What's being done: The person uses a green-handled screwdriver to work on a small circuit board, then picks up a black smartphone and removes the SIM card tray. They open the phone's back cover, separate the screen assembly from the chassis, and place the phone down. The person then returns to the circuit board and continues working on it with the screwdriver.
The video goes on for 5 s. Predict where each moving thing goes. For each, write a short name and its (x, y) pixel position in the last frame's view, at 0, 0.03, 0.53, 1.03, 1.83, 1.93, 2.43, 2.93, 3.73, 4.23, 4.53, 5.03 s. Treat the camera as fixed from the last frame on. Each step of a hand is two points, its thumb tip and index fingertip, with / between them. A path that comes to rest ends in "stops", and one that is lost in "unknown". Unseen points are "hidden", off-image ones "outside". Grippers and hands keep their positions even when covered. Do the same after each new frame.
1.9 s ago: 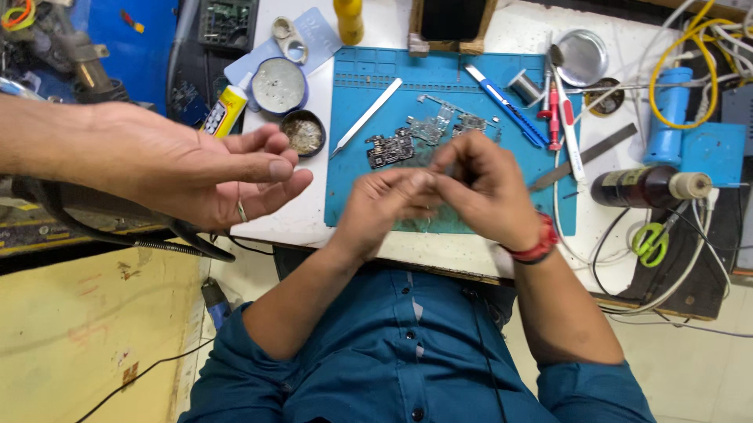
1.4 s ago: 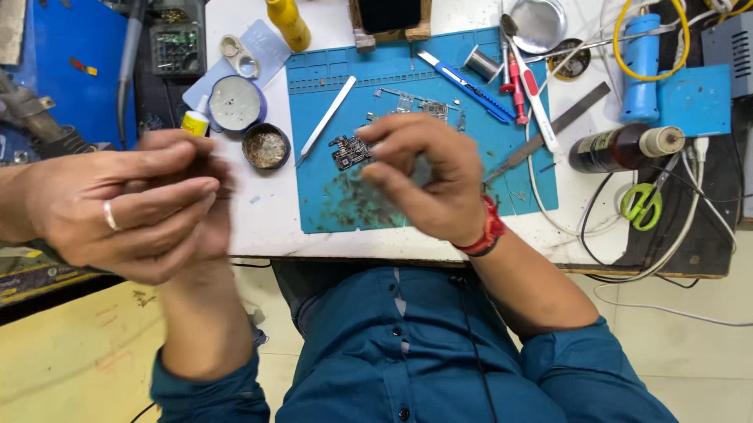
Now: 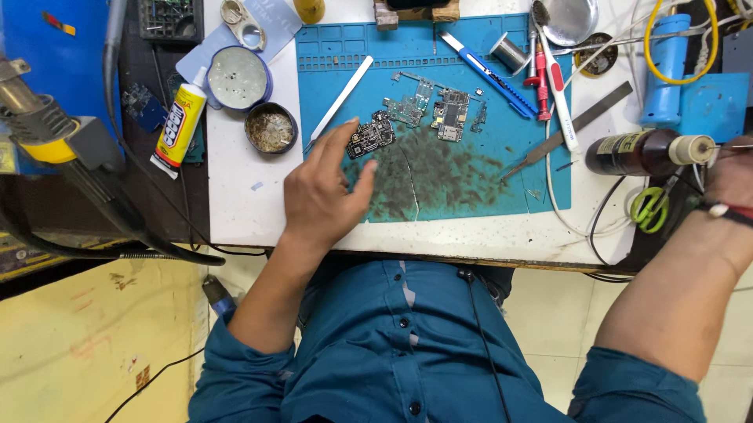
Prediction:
small black circuit board: (371, 136) (371, 136) (370, 136) (370, 148) (370, 157) (369, 158) (373, 157) (374, 157) (373, 159) (384, 158) stops
green-handled screwdriver-like tool: hidden hidden hidden (743, 292) (455, 196) (449, 197) (439, 193) (438, 194) (453, 202) (585, 219) (601, 209) (618, 209)
left hand: (369, 167)/(351, 124) (371, 165)/(351, 120) (364, 158)/(344, 118) (353, 167)/(350, 119) (382, 188)/(354, 120) (383, 188)/(356, 120) (384, 187)/(358, 120) (386, 186)/(359, 121) (384, 187)/(360, 120) (392, 189)/(368, 125) stops
right hand: (742, 89)/(749, 87) (741, 85)/(749, 83) (743, 73)/outside (736, 213)/outside (438, 187)/(443, 177) (430, 189)/(437, 180) (419, 186)/(426, 180) (418, 187)/(426, 181) (441, 197)/(447, 188) (575, 201)/(584, 199) (580, 195)/(587, 194) (600, 192)/(604, 192)

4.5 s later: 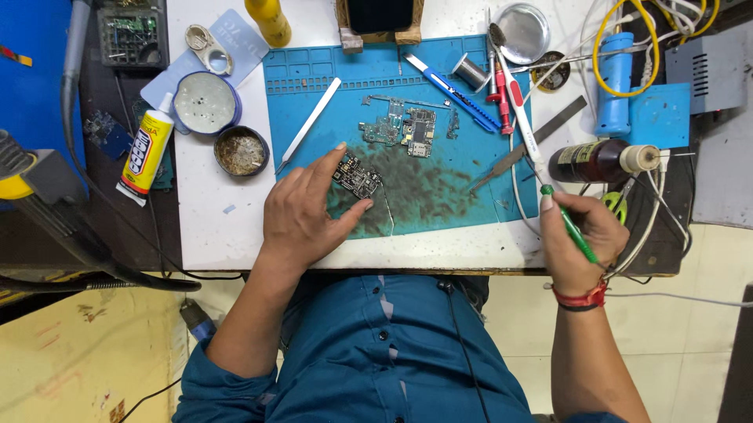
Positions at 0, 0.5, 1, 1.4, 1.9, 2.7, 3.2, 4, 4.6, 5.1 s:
green-handled screwdriver-like tool: (564, 216) (579, 216) (431, 223) (415, 214) stops
right hand: (544, 203)/(551, 202) (562, 200)/(566, 200) (413, 215)/(420, 208) (393, 205)/(401, 201) stops

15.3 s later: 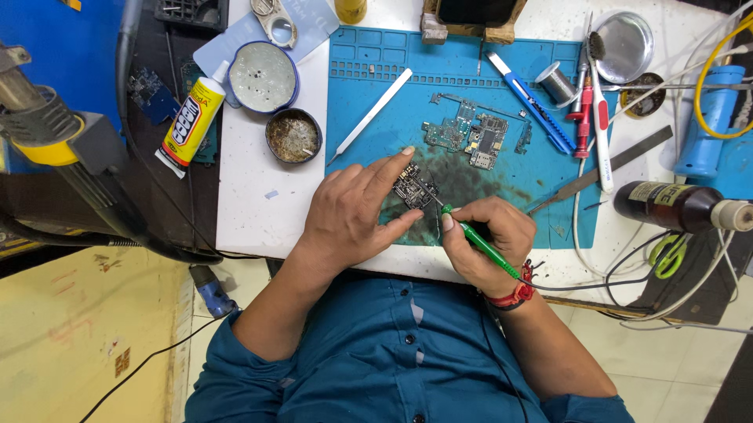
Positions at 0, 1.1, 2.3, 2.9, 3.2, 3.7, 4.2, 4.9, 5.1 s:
green-handled screwdriver-like tool: (469, 231) (470, 230) (471, 233) (471, 232) (470, 231) (475, 232) (488, 227) (482, 239) (482, 239)
left hand: (417, 216)/(407, 148) (417, 215)/(406, 147) (417, 215)/(406, 147) (418, 215)/(407, 147) (418, 215)/(407, 147) (417, 216)/(407, 148) (393, 215)/(413, 157) (404, 215)/(415, 151) (404, 213)/(413, 150)
right hand: (449, 215)/(460, 215) (448, 214)/(459, 214) (450, 215)/(460, 215) (451, 214)/(461, 214) (451, 214)/(461, 216) (455, 212)/(465, 214) (470, 208)/(478, 207) (463, 228)/(471, 223) (458, 228)/(467, 223)

